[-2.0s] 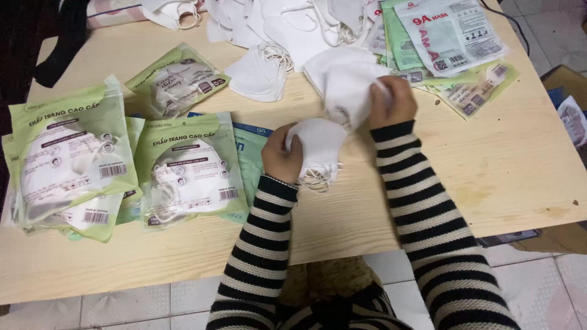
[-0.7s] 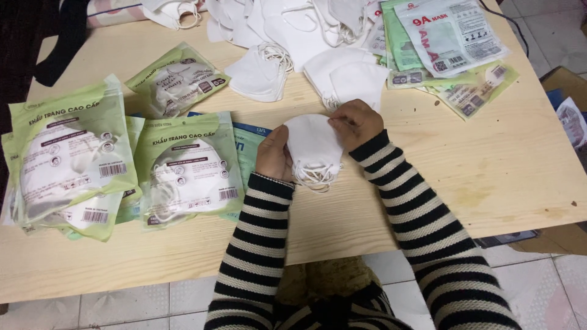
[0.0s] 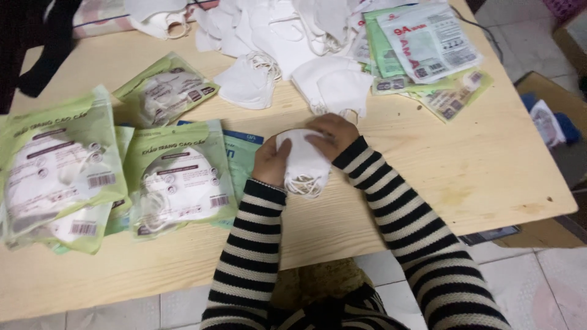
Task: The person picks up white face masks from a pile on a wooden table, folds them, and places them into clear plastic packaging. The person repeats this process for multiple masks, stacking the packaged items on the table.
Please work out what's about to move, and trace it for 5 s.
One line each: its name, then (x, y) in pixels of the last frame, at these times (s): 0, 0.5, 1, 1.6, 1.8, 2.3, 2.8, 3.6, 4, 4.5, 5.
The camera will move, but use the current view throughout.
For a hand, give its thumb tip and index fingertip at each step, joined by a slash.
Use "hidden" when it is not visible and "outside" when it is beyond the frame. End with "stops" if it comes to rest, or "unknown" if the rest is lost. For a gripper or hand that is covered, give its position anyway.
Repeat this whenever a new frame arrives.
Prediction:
white face mask: hidden (325, 81) (334, 95) hidden hidden hidden hidden hidden hidden hidden hidden
white face mask: hidden hidden hidden (333, 76) (334, 78) (354, 125) (349, 128) (384, 128) (362, 131) (370, 111) (305, 146)
right hand: (307, 134)/(307, 124) (338, 90)/(341, 63) (334, 98)/(345, 88) (309, 90)/(313, 73) (316, 93)/(314, 79) (350, 105)/(355, 105) (365, 119)/(369, 112) (322, 135)/(326, 129) (369, 125)/(382, 104) (384, 100)/(391, 97) (313, 127)/(315, 121)

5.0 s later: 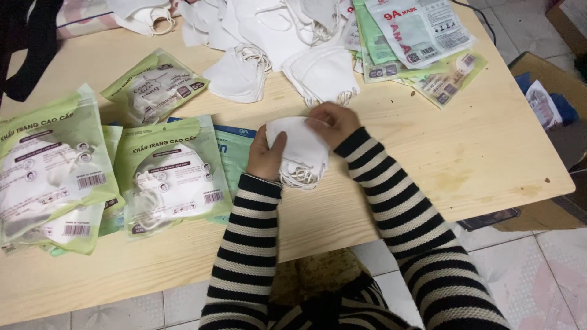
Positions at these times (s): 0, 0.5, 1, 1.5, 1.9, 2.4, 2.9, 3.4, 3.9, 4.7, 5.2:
white face mask: hidden (327, 73) (328, 71) (335, 83) (298, 131) (314, 113) (308, 136) hidden hidden hidden hidden
white face mask: hidden hidden hidden hidden hidden hidden (319, 66) (319, 66) (323, 67) (290, 131) (291, 130)
left hand: (285, 132)/(283, 122) (285, 134)/(291, 124) (287, 129)/(289, 125) (279, 121)/(287, 122) (281, 126)/(285, 123) (265, 115)/(285, 121) (282, 125)/(288, 125) (282, 123)/(288, 125) (280, 124)/(287, 127) (253, 115)/(280, 123) (258, 112)/(277, 121)
right hand: (307, 120)/(309, 114) (339, 84)/(339, 80) (335, 87)/(335, 80) (351, 89)/(343, 76) (305, 135)/(298, 121) (322, 99)/(324, 92) (319, 93)/(321, 81) (334, 81)/(334, 78) (327, 85)/(329, 80) (299, 141)/(299, 135) (300, 130)/(302, 127)

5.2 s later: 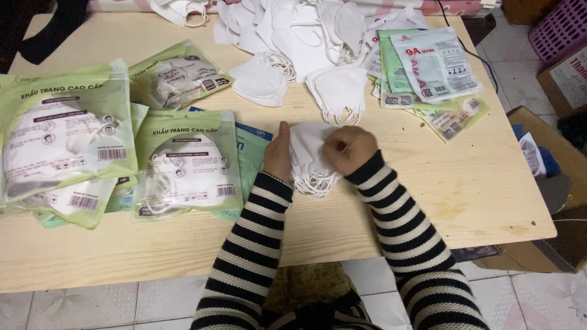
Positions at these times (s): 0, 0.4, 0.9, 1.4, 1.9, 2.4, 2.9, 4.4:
white face mask: hidden (341, 87) (345, 87) (312, 144) hidden hidden hidden hidden
white face mask: hidden hidden hidden hidden (340, 84) (343, 111) (313, 140) hidden
left hand: (283, 121)/(297, 133) (301, 137)/(302, 131) (297, 142)/(305, 134) (301, 127)/(303, 126) (302, 135)/(301, 131) (295, 130)/(298, 128) (300, 133)/(300, 127) (302, 139)/(290, 118)
right hand: (324, 145)/(326, 143) (337, 117)/(335, 111) (347, 101)/(348, 96) (315, 157)/(316, 150) (334, 101)/(335, 98) (350, 111)/(350, 110) (320, 122)/(320, 120) (329, 102)/(333, 95)

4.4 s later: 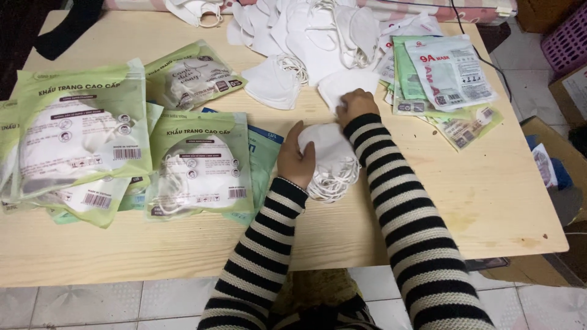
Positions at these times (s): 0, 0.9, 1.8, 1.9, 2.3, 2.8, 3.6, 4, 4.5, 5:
stack of white masks: (330, 160) (322, 168) (311, 158) (309, 158) (361, 115) (366, 116) stops
small stack of white masks: hidden hidden (290, 123) (295, 126) (333, 140) (328, 146) (329, 138) (323, 146) (324, 151) (321, 146)
white face mask: (347, 88) (329, 132) hidden hidden hidden hidden hidden hidden hidden hidden
white face mask: hidden hidden hidden hidden hidden hidden hidden (372, 108) (387, 101) (331, 137)
left hand: (311, 144)/(299, 123) (315, 140)/(293, 121) (270, 132)/(262, 120) (274, 132)/(268, 119) (318, 139)/(320, 131) (307, 140)/(312, 144) (304, 131)/(311, 130) (300, 134)/(305, 132) (301, 138)/(308, 136) (305, 136)/(312, 137)
right hand: (339, 107)/(343, 100) (330, 147)/(331, 146) (311, 164)/(327, 120) (311, 164)/(318, 128) (356, 120)/(389, 87) (408, 110)/(417, 104) (343, 135)/(344, 122) (374, 123)/(382, 109) (387, 115)/(389, 113) (330, 160)/(335, 161)

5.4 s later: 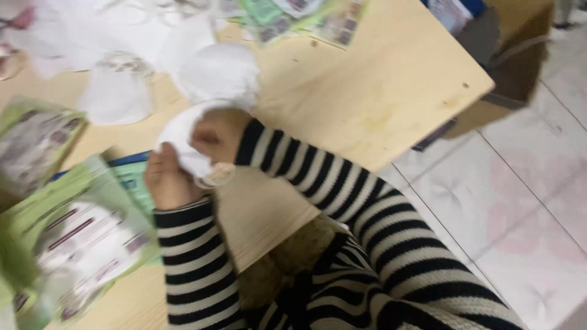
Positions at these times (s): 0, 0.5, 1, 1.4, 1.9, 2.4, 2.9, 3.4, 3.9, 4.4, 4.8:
small stack of white masks: (191, 142) (204, 141) (187, 142) (183, 152) (210, 159) (223, 161) (226, 155) (211, 154) (204, 153) (218, 155) (218, 151)
white face mask: hidden (220, 64) (175, 98) (173, 137) hidden hidden hidden hidden hidden hidden hidden
white face mask: hidden hidden hidden hidden hidden hidden (221, 70) (190, 125) (198, 142) hidden hidden
left hand: (166, 147)/(173, 149) (171, 140)/(176, 136) (164, 144)/(165, 127) (159, 143)/(160, 130) (184, 143)/(192, 136) (196, 142)/(202, 136) (194, 141)/(199, 133) (182, 138)/(187, 133) (165, 135)/(180, 129) (191, 144)/(193, 139) (191, 144)/(192, 134)
right hand: (192, 146)/(196, 141) (230, 85)/(232, 89) (203, 107)/(205, 110) (192, 148)/(192, 140) (193, 123)/(186, 119) (201, 122)/(200, 119) (233, 87)/(233, 83) (208, 127)/(214, 128) (213, 153)/(224, 150) (231, 86)/(233, 71) (234, 73)/(232, 68)

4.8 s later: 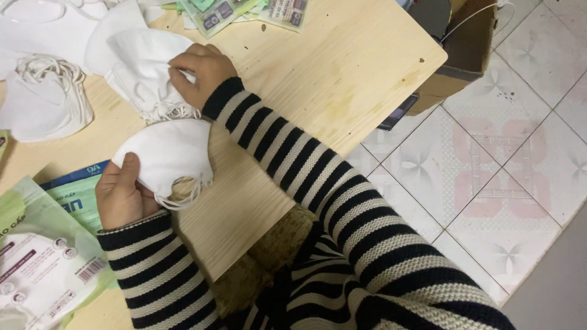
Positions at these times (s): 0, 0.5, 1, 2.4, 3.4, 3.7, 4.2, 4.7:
small stack of white masks: (168, 159) (137, 158) (147, 165) (174, 168) (177, 156) (176, 158) (169, 161) (173, 153)
white face mask: (151, 60) (127, 147) (137, 152) hidden hidden hidden hidden hidden
white face mask: hidden hidden hidden (131, 128) (175, 144) hidden hidden hidden
white face mask: hidden hidden hidden hidden (160, 70) (149, 58) (153, 148) (168, 140)
left hand: (133, 156)/(134, 143) (129, 159)/(122, 140) (115, 150)/(125, 141) (129, 152)/(137, 146) (140, 151)/(142, 143) (139, 153)/(141, 147) (110, 157)/(139, 155) (135, 150)/(138, 143)
right hand: (172, 71)/(169, 65) (152, 151)/(163, 149) (162, 157)/(169, 150) (156, 116)/(151, 112) (185, 85)/(184, 81) (178, 68)/(176, 66) (171, 143)/(172, 138) (183, 89)/(180, 76)

